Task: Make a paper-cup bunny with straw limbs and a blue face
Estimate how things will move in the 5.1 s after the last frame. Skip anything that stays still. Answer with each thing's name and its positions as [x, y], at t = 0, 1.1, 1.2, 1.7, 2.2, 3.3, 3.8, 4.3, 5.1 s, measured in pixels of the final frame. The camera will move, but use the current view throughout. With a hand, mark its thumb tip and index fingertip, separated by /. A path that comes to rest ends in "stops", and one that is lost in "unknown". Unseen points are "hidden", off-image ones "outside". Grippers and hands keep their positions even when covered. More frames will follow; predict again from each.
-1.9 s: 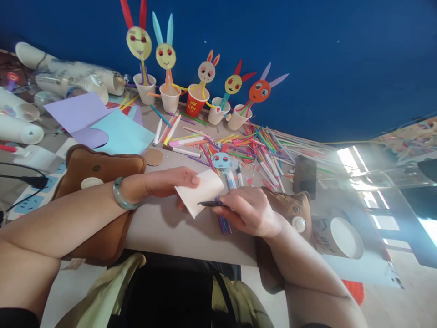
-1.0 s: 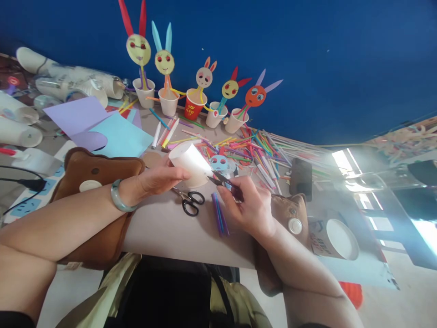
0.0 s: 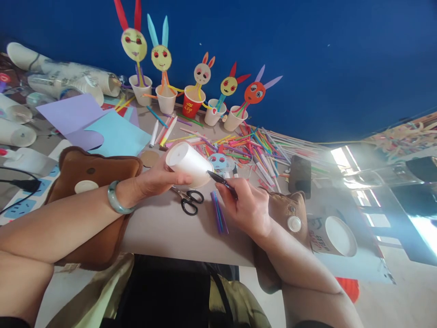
white paper cup: [188, 164] [192, 169] [193, 171] [192, 174] [191, 180] [192, 161] [195, 166] [196, 168] [202, 183]
small black thread snips: [223, 182] [223, 187] [221, 188] [220, 191] [216, 199] [228, 179] [227, 174] [228, 177] [232, 180]
left hand: [196, 178]/[202, 146] [193, 174]/[208, 154] [191, 175]/[207, 157] [191, 179]/[207, 165] [191, 187]/[209, 177] [195, 173]/[194, 146] [203, 188]/[189, 152] [200, 187]/[187, 154] [198, 199]/[205, 176]
right hand: [219, 184]/[225, 188] [219, 190]/[226, 189] [219, 192]/[225, 192] [218, 195]/[224, 196] [216, 204]/[223, 203] [223, 184]/[232, 184] [224, 179]/[230, 178] [224, 181]/[229, 183] [207, 198]/[231, 186]

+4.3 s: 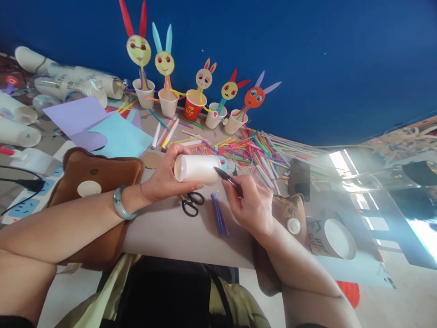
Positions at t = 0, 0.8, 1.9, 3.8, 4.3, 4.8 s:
white paper cup: [197, 169] [203, 185] [180, 146] [185, 155] [186, 154] [191, 156]
small black thread snips: [228, 179] [233, 182] [322, 151] hidden hidden hidden
left hand: [201, 188]/[189, 156] [199, 200]/[205, 177] [180, 130]/[184, 135] [189, 146]/[189, 144] [191, 145]/[191, 144] [198, 156]/[198, 150]
right hand: [225, 182]/[229, 185] [208, 199]/[231, 188] [301, 141]/[277, 152] unknown

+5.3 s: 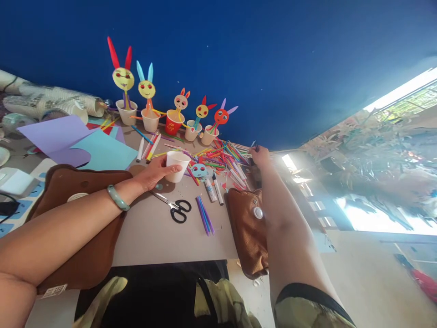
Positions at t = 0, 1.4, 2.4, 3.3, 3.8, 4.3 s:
white paper cup: [177, 166] [176, 166] [178, 166] [182, 174] [182, 175] [184, 178]
small black thread snips: hidden [278, 137] [262, 140] hidden hidden [205, 197]
pale blue bendy straw: [252, 146] [256, 149] [255, 149] [242, 226] [242, 228] [237, 237]
left hand: [183, 166]/[182, 160] [183, 165]/[183, 158] [183, 169]/[184, 158] [193, 186]/[186, 161] [193, 188]/[187, 167] [194, 193]/[189, 172]
right hand: [251, 150]/[250, 151] [268, 135]/[270, 139] [243, 142]/[241, 138] [197, 188]/[193, 187] [196, 188]/[192, 186] [193, 191]/[189, 187]

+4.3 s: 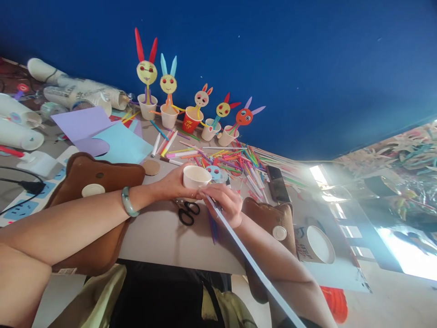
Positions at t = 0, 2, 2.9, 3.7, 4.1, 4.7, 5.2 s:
white paper cup: [196, 179] [188, 168] [189, 167] [192, 169] [197, 171] stops
small black thread snips: [217, 204] [219, 191] [267, 161] [238, 214] [223, 226] [214, 221] [208, 220]
pale blue bendy straw: [249, 258] [218, 187] [264, 150] [252, 235] [228, 243] [223, 233] [215, 231]
left hand: [204, 198]/[201, 174] [192, 167]/[199, 158] [195, 168]/[196, 158] [200, 176]/[200, 157] [201, 187]/[203, 160] [201, 190]/[202, 158] [200, 187]/[200, 157]
right hand: [204, 195]/[200, 191] [212, 189]/[203, 176] [253, 159]/[252, 160] [218, 201]/[215, 195] [209, 206]/[206, 203] [206, 200]/[205, 198] [206, 199]/[203, 198]

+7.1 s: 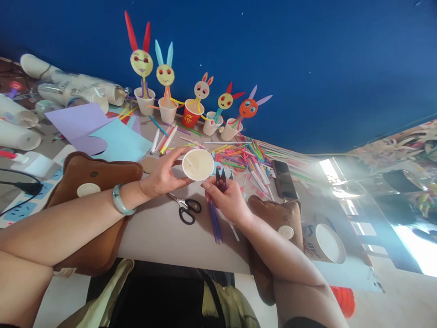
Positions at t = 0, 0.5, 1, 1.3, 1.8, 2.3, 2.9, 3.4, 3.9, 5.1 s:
white paper cup: [198, 165] [199, 168] [198, 167] [197, 166] [199, 168] [199, 170] [203, 168] [203, 174] [204, 193] [196, 202]
small black thread snips: [221, 179] [222, 180] [222, 180] [221, 180] [218, 181] [217, 183] [226, 171] [232, 173] [233, 183] [233, 191]
pale blue bendy straw: [218, 199] [218, 199] [218, 200] [216, 203] [212, 205] [209, 205] [214, 185] [219, 184] [217, 184] [211, 192]
left hand: [198, 178]/[197, 150] [198, 181]/[200, 152] [198, 180]/[196, 151] [199, 180]/[194, 151] [199, 182]/[200, 153] [198, 183]/[202, 153] [191, 168]/[197, 156] [197, 180]/[205, 159] [191, 203]/[207, 180] [192, 210]/[198, 194]
right hand: [202, 180]/[206, 193] [200, 183]/[209, 198] [201, 182]/[207, 196] [202, 181]/[206, 191] [201, 182]/[205, 193] [200, 183]/[203, 195] [207, 180]/[212, 187] [212, 180]/[217, 185] [215, 186]/[214, 188] [219, 190]/[216, 194]

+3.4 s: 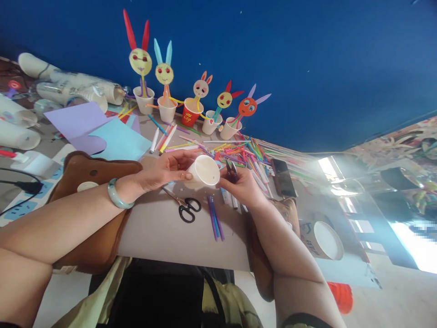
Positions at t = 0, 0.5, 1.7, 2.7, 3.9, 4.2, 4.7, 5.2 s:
white paper cup: [203, 172] [203, 191] [196, 200] [196, 204] [197, 201] [198, 205] [199, 207] [196, 203]
small black thread snips: [231, 171] [232, 181] [232, 189] [231, 193] [230, 191] [231, 194] [231, 198] [230, 193]
pale blue bendy straw: [218, 182] [216, 183] [210, 190] stops
left hand: [196, 179]/[204, 157] [191, 201]/[206, 179] [191, 208]/[198, 192] [189, 212]/[196, 196] [191, 210]/[200, 194] [188, 214]/[200, 195] [186, 217]/[202, 197] [191, 209]/[198, 194]
right hand: [211, 179]/[217, 183] [214, 185]/[214, 186] [218, 188]/[215, 192] [218, 190]/[215, 194] [215, 188]/[212, 192] [216, 190]/[213, 195] [218, 195]/[212, 197] [218, 189]/[214, 194]

